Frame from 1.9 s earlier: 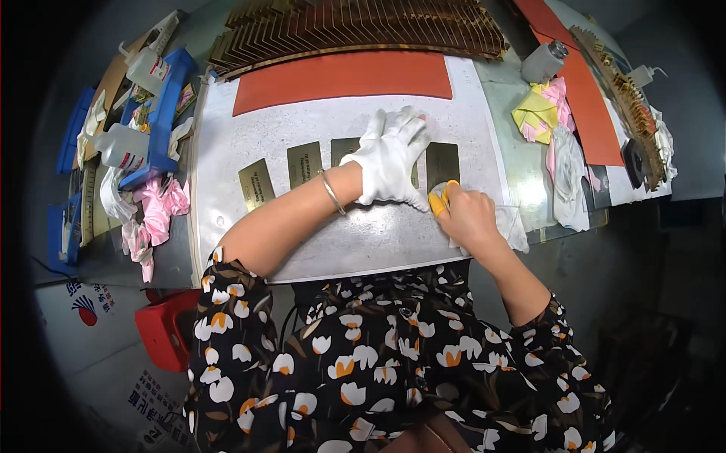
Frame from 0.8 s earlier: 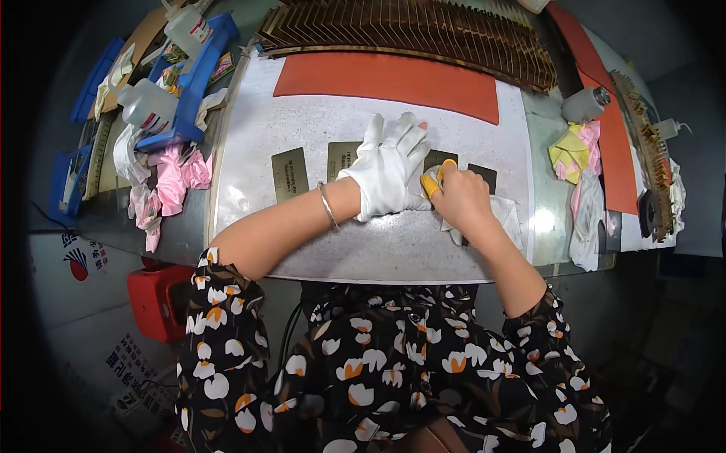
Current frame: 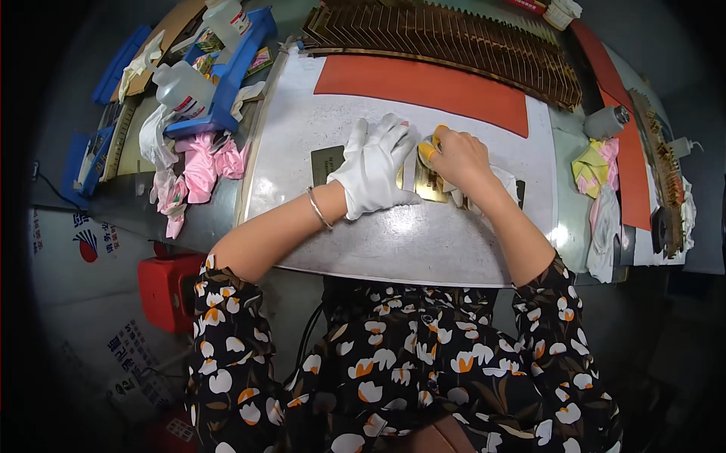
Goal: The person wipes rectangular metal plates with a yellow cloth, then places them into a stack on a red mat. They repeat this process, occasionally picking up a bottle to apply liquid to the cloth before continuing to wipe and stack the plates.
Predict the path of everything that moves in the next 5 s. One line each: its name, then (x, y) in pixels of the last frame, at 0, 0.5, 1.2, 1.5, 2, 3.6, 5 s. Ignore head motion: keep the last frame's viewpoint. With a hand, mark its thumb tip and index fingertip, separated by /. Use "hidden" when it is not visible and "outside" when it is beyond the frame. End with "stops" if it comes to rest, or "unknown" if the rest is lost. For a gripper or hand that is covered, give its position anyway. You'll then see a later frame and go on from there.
white wiping cloth pad: (471, 181) (475, 194) (469, 233) (441, 167) (439, 186) (401, 187) (552, 274)
left hand: (411, 199)/(414, 135) (417, 198)/(416, 137) (372, 195)/(368, 124) (371, 199)/(361, 131) (377, 197)/(372, 136) (326, 208)/(317, 140) (503, 217)/(503, 185)
right hand: (432, 151)/(443, 150) (429, 170)/(440, 166) (426, 216)/(441, 208) (388, 142)/(398, 139) (385, 168)/(399, 163) (319, 182)/(334, 180) (565, 247)/(560, 247)

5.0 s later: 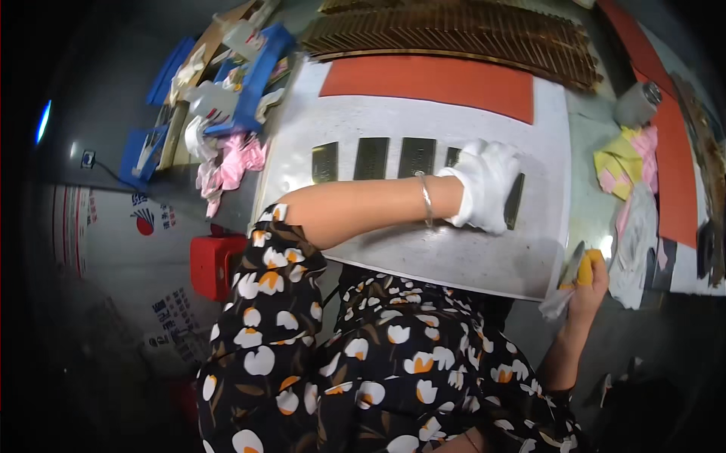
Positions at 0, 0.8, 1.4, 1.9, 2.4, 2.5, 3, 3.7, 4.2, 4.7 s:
white wiping cloth pad: (563, 289) (582, 284) (580, 286) (574, 286) (565, 287) (565, 287) (563, 288) (560, 288) stops
rectangular brass plate: (453, 157) (453, 157) (453, 157) (453, 157) (453, 157) (453, 157) (453, 157) (453, 157) (453, 157) (460, 176)
rectangular brass plate: (514, 200) (514, 200) (514, 200) (514, 200) (514, 200) (514, 200) (514, 200) (509, 199) (517, 207) (526, 191)
left hand: (498, 214)/(503, 179) (319, 146)/(341, 128) (346, 150)/(371, 126) (407, 140)/(424, 124) (480, 152)/(483, 133) (495, 153)/(493, 134) (511, 152)/(509, 130) (491, 221)/(508, 164) (498, 216)/(518, 183) (488, 229)/(503, 145)
right hand: (581, 257)/(577, 256) (602, 261)/(600, 252) (600, 258)/(597, 250) (594, 257)/(589, 251) (587, 258)/(583, 253) (586, 260)/(582, 252) (583, 259)/(579, 254) (578, 254)/(574, 255) (575, 252)/(571, 257) (574, 255)/(570, 260)

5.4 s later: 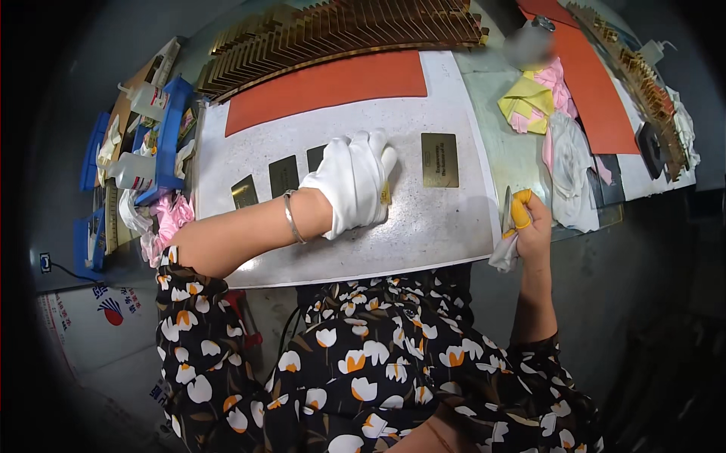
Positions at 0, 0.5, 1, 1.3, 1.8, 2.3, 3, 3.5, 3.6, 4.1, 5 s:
white wiping cloth pad: (505, 238) (506, 238) (509, 236) (508, 237) (509, 237) (513, 238) (518, 235) (524, 234) (526, 234) (528, 233) (540, 231)
rectangular brass plate: (245, 194) (245, 194) (245, 194) (245, 194) (245, 194) hidden hidden (251, 198) (253, 198) (253, 201) (229, 217)
rectangular brass plate: (284, 177) (284, 177) (284, 177) (284, 177) (284, 177) (292, 183) (274, 184) (265, 191) stops
rectangular brass plate: (316, 159) (339, 169) (333, 173) (331, 174) (333, 173) (314, 172) stops
rectangular brass plate: (386, 187) (366, 166) stops
left hand: (378, 199)/(382, 158) (355, 208)/(341, 135) (330, 186)/(319, 143) (332, 192)/(316, 153) (335, 189)/(326, 143) (293, 203)/(279, 160) (285, 203)/(269, 157) (255, 211)/(243, 180) (256, 211)/(245, 179) (259, 212)/(242, 175) (218, 200)/(227, 169)
right hand: (512, 202)/(510, 207) (515, 201)/(511, 205) (519, 199)/(514, 200) (520, 200)/(516, 201) (519, 200)/(515, 201) (524, 199)/(519, 199) (528, 197)/(523, 191) (537, 194)/(530, 191) (538, 195)/(531, 191) (539, 194)/(533, 190) (549, 194)/(544, 182)

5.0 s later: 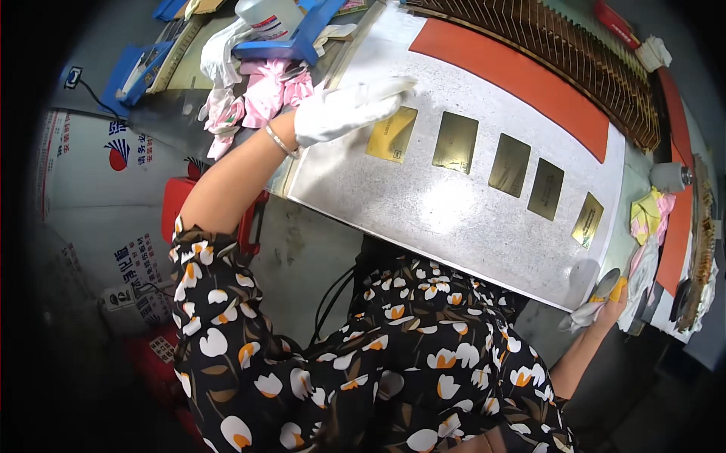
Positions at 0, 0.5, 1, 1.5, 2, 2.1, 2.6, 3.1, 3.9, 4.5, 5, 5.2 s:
white wiping cloth pad: (590, 308) (592, 306) (588, 307) (587, 307) (514, 206) (512, 197) (510, 194) (509, 188) (536, 281) (540, 282) (551, 282) (550, 283)
left hand: (398, 113)/(410, 85) (412, 93)/(418, 96) (465, 113)/(463, 106) (488, 121)/(479, 110) (441, 130)/(461, 105) (440, 133)/(460, 109) (446, 135)/(464, 109) (443, 135)/(463, 109) (571, 172)/(549, 145) (604, 196)/(584, 169) (618, 215)/(603, 194) (623, 224)/(606, 204)
right hand: (613, 286)/(615, 275) (614, 287)/(614, 277) (614, 284)/(611, 276) (611, 283)/(608, 278) (462, 173)/(469, 171) (455, 167)/(456, 164) (463, 169)/(457, 161) (458, 165)/(454, 161) (534, 267)/(544, 260) (528, 271)/(540, 267) stops

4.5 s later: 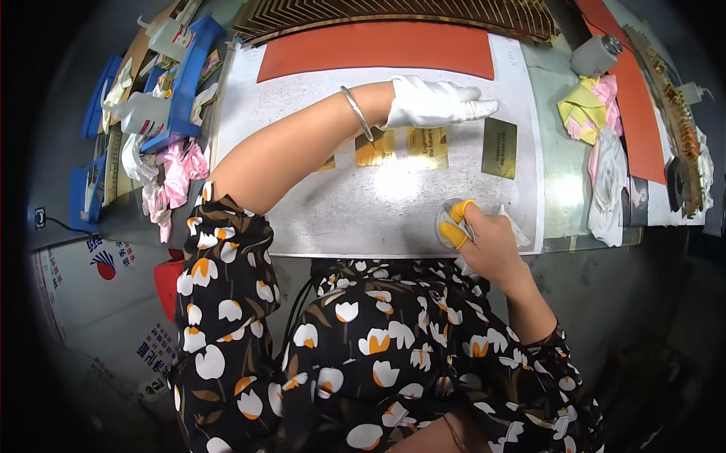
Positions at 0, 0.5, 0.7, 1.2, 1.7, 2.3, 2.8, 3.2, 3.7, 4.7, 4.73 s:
white wiping cloth pad: (465, 234) (477, 231) (476, 232) (477, 231) (422, 223) (198, 165) (162, 74) (155, 76) (150, 77) (598, 213) (598, 205)
left hand: (492, 113)/(474, 95) (526, 125)/(511, 109) (541, 132)/(521, 118) (549, 132)/(524, 112) (433, 240)/(410, 164) (196, 173)/(166, 150) (174, 103)/(147, 106) (176, 107)/(151, 108) (172, 106)/(151, 107) (546, 134)/(569, 117) (569, 143)/(588, 131)
right hand: (446, 228)/(459, 219) (443, 232)/(455, 220) (443, 234)/(454, 221) (449, 231)/(455, 219) (424, 185)/(408, 182) (170, 136)/(170, 135) (139, 49)/(133, 57) (133, 53)/(125, 63) (131, 54)/(121, 65) (603, 179)/(600, 180) (603, 176)/(602, 178)

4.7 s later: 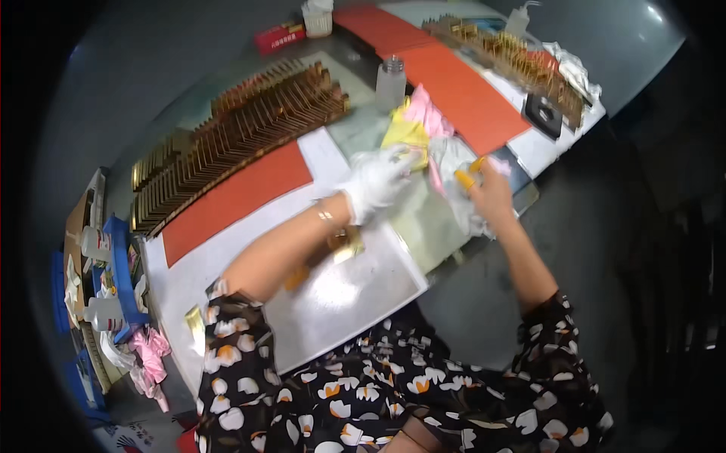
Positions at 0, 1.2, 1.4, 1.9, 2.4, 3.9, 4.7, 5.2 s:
white wiping cloth pad: (474, 204) (398, 251) (376, 219) (377, 238) (400, 275) (295, 258) (324, 313) (261, 268)
left hand: (405, 182)/(416, 158) (320, 270)/(285, 222) (345, 261)/(306, 214) (347, 257)/(321, 209) (326, 265)/(295, 209) (269, 299)/(232, 257) (260, 311)/(229, 252) (242, 316)/(204, 280)
right hand: (459, 179)/(464, 179) (378, 233)/(387, 220) (337, 212)/(345, 200) (344, 232)/(356, 221) (359, 269)/(375, 257) (254, 253)/(262, 242) (282, 308)/(291, 295) (223, 275)/(229, 266)

